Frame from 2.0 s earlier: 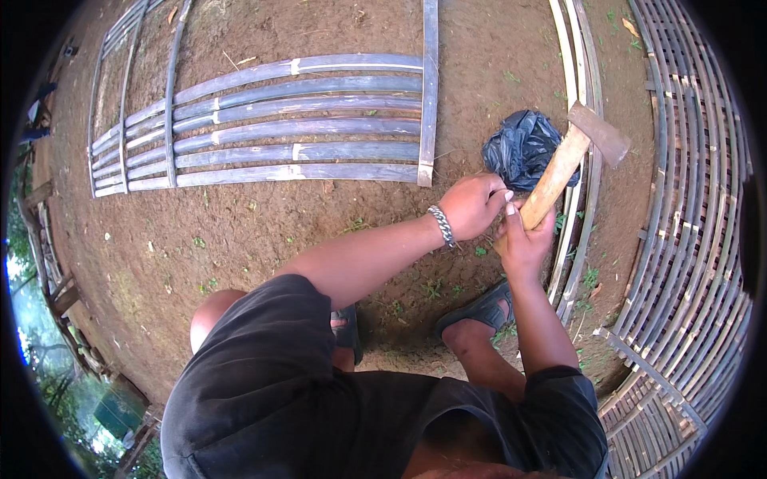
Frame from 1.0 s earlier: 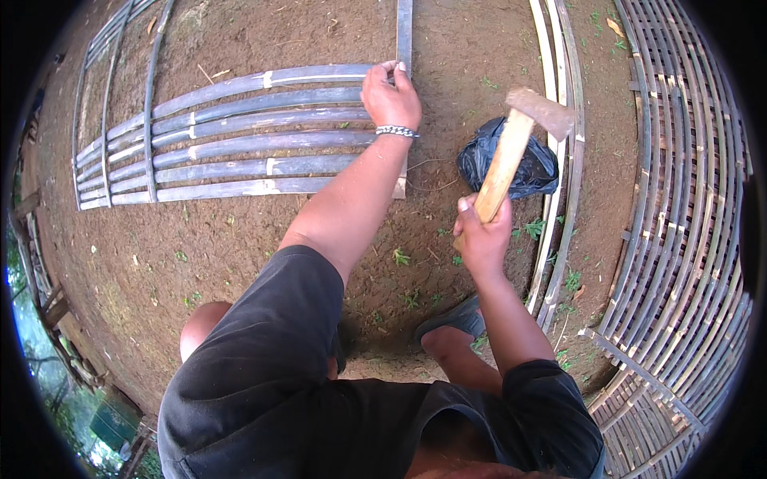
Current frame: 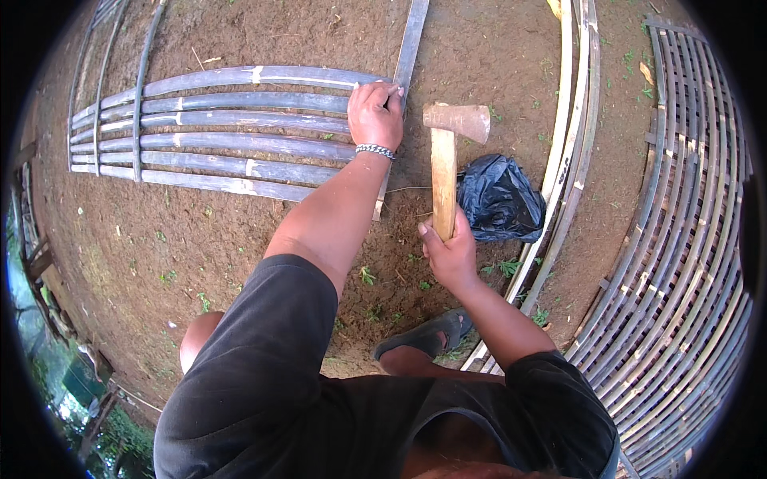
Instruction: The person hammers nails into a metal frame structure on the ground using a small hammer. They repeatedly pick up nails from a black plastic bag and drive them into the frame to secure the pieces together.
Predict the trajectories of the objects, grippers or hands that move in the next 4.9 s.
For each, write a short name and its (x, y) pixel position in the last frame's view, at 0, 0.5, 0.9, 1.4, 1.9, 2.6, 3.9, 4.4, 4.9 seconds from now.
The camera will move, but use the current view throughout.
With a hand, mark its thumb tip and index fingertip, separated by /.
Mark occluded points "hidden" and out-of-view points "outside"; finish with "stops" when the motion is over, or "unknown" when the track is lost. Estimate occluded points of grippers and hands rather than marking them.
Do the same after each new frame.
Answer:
hatchet with wooden handle: (445, 158) (441, 169) (446, 133) (429, 117) (444, 109) (455, 110) (431, 116) (434, 118) (449, 129)
left hand: (398, 92)/(395, 89) (401, 86)/(398, 87) (403, 90)/(398, 90) (403, 93)/(399, 94) (403, 95)/(401, 93) (403, 92)/(401, 92) (393, 100)/(370, 77) unknown
right hand: (422, 227)/(431, 211) (416, 237)/(427, 222) (435, 197)/(446, 178) (443, 173)/(453, 145) (448, 170)/(460, 140) (446, 173)/(461, 149) (431, 176)/(444, 150) (432, 177)/(448, 150) (428, 178)/(447, 156)

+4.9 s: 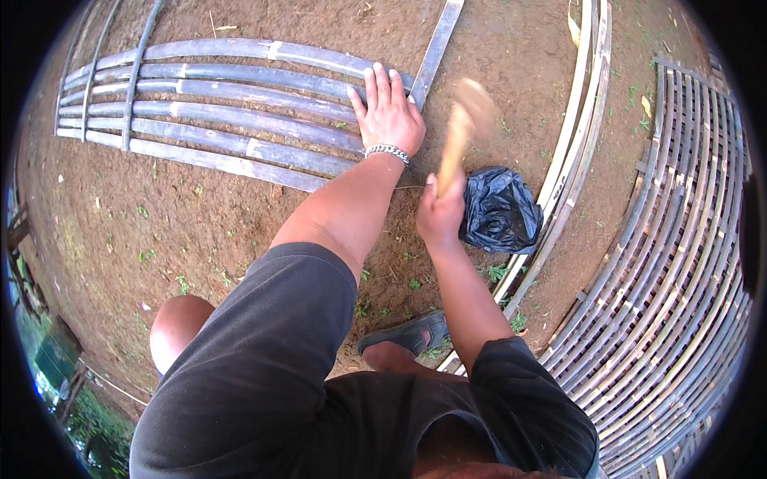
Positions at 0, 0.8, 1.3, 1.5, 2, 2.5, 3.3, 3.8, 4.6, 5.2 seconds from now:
hatchet with wooden handle: (459, 134) (475, 129) (447, 116) (434, 120) (496, 125) (546, 336) (517, 328) (544, 313) (285, 465) hidden
black plastic bag: (499, 211) (499, 211) (499, 211) (499, 211) (499, 211) (499, 211) (493, 202) (437, 328) (138, 442) hidden
right hand: (433, 179)/(454, 160) (436, 173)/(458, 157) (432, 170)/(447, 160) (426, 173)/(440, 165) (454, 186)/(465, 171) (520, 360)/(527, 357) (486, 344)/(494, 338) (503, 354)/(505, 352) outside unknown

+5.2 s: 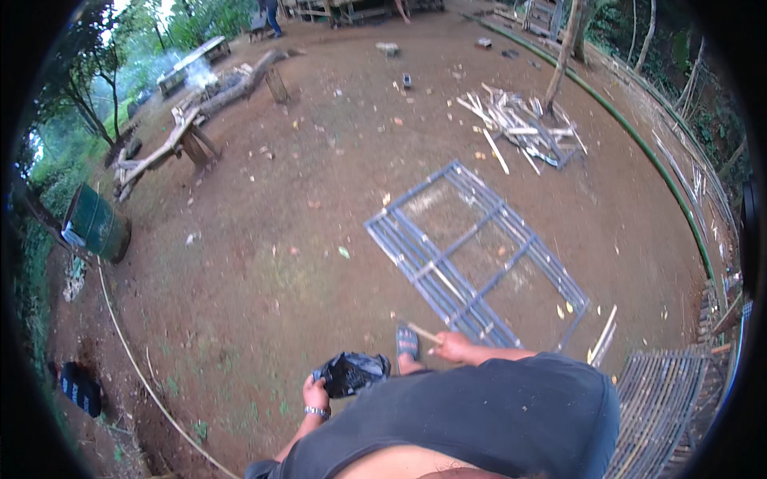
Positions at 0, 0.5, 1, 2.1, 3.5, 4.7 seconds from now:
hatchet with wooden handle: (419, 331) (317, 253) (308, 221) (342, 177) (374, 188) (364, 232)
black plastic bag: (352, 372) (295, 275) (264, 229) (311, 158) (352, 183) (349, 177)
left hand: (323, 378)/(324, 369) (274, 279)/(277, 269) (249, 232)/(254, 233) (306, 161)/(311, 163) (359, 187)/(361, 190) (346, 186)/(346, 185)
right hand: (427, 353)/(439, 344) (319, 285)/(336, 266) (302, 241)/(307, 236) (325, 171)/(325, 176) (361, 188)/(363, 192) (352, 231)/(354, 234)

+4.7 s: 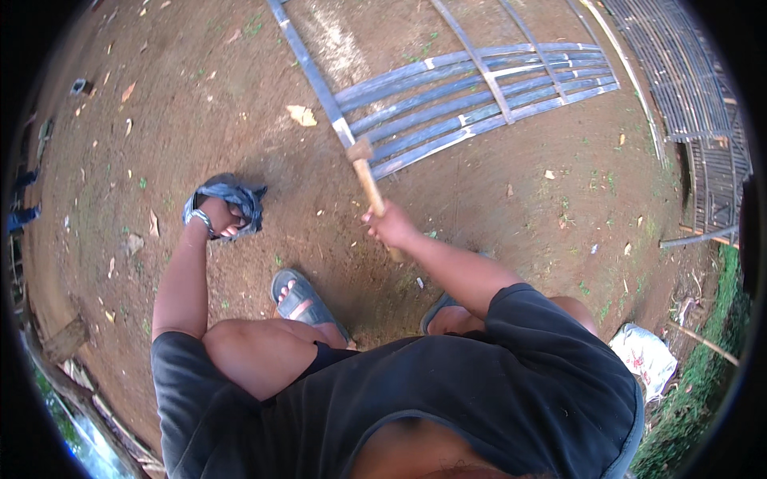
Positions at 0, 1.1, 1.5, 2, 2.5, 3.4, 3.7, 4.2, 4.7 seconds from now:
hatchet with wooden handle: (370, 189) (379, 135) (370, 132) (365, 137) (367, 132) (356, 134) (359, 131) (375, 127) (402, 146)
small nail: hidden (359, 172) (363, 171) (364, 173) (363, 172) (359, 189) (361, 162) (358, 165) (354, 165)
left hand: (238, 220)/(236, 221) (360, 172)/(356, 172) (361, 173)/(358, 171) (362, 174)/(359, 173) (362, 174)/(358, 176) (357, 192)/(356, 194) (360, 165)/(359, 168) stops
right hand: (364, 216)/(370, 213) (370, 164)/(376, 157) (370, 162)/(374, 152) (370, 164)/(375, 154) (366, 167)/(377, 151) (362, 165)/(377, 149) (364, 164)/(379, 147) (372, 156)/(381, 149) (390, 176)/(396, 171)

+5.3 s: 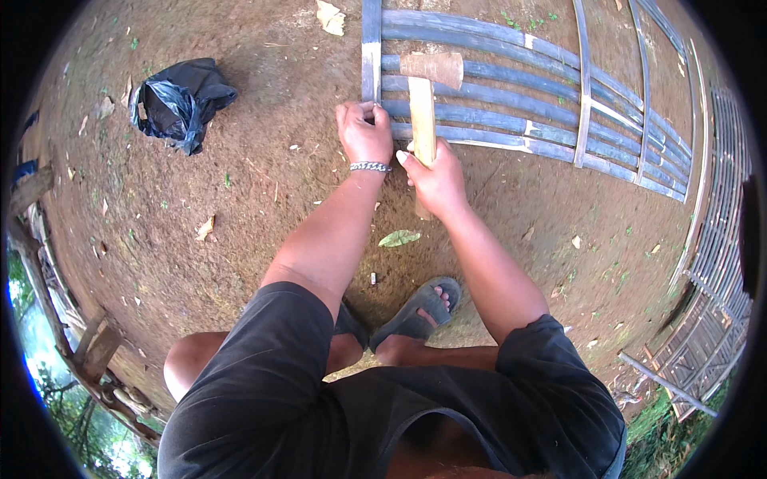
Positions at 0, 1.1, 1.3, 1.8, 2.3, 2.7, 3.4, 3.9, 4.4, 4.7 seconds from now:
hatchet with wooden handle: (423, 115) (420, 116) (417, 118) (416, 123) (432, 80) (428, 83) (418, 125) (416, 130) (441, 128) (440, 129)
left hand: (376, 110)/(373, 111) (379, 109)/(377, 109) (379, 110)/(377, 111) (379, 110)/(377, 111) (379, 120)/(364, 102) (374, 125)/(378, 72) stops
right hand: (401, 156)/(413, 151) (442, 163)/(442, 133) (442, 161)/(443, 131) (444, 162)/(446, 134) (420, 124)/(437, 103) (425, 132)/(439, 108) (433, 175)/(436, 144) (430, 174)/(435, 143) (430, 173)/(440, 147) (430, 174)/(441, 150)

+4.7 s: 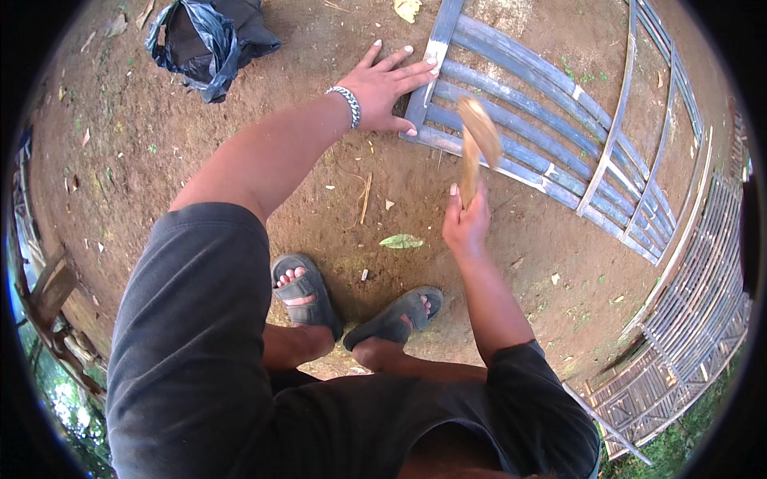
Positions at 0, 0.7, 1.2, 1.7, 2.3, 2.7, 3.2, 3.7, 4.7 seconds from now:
hatchet with wooden handle: (473, 148) (456, 147) (479, 167) (465, 171) (467, 157) (464, 139) (461, 140) (459, 152) (453, 148)
right hand: (450, 189)/(468, 168) (445, 190)/(458, 174) (456, 185)/(466, 170) (487, 200)/(487, 181) (513, 148)/(504, 138) (510, 136)/(504, 131) (508, 136)/(503, 132) (507, 136)/(502, 134) (467, 189)/(476, 173)

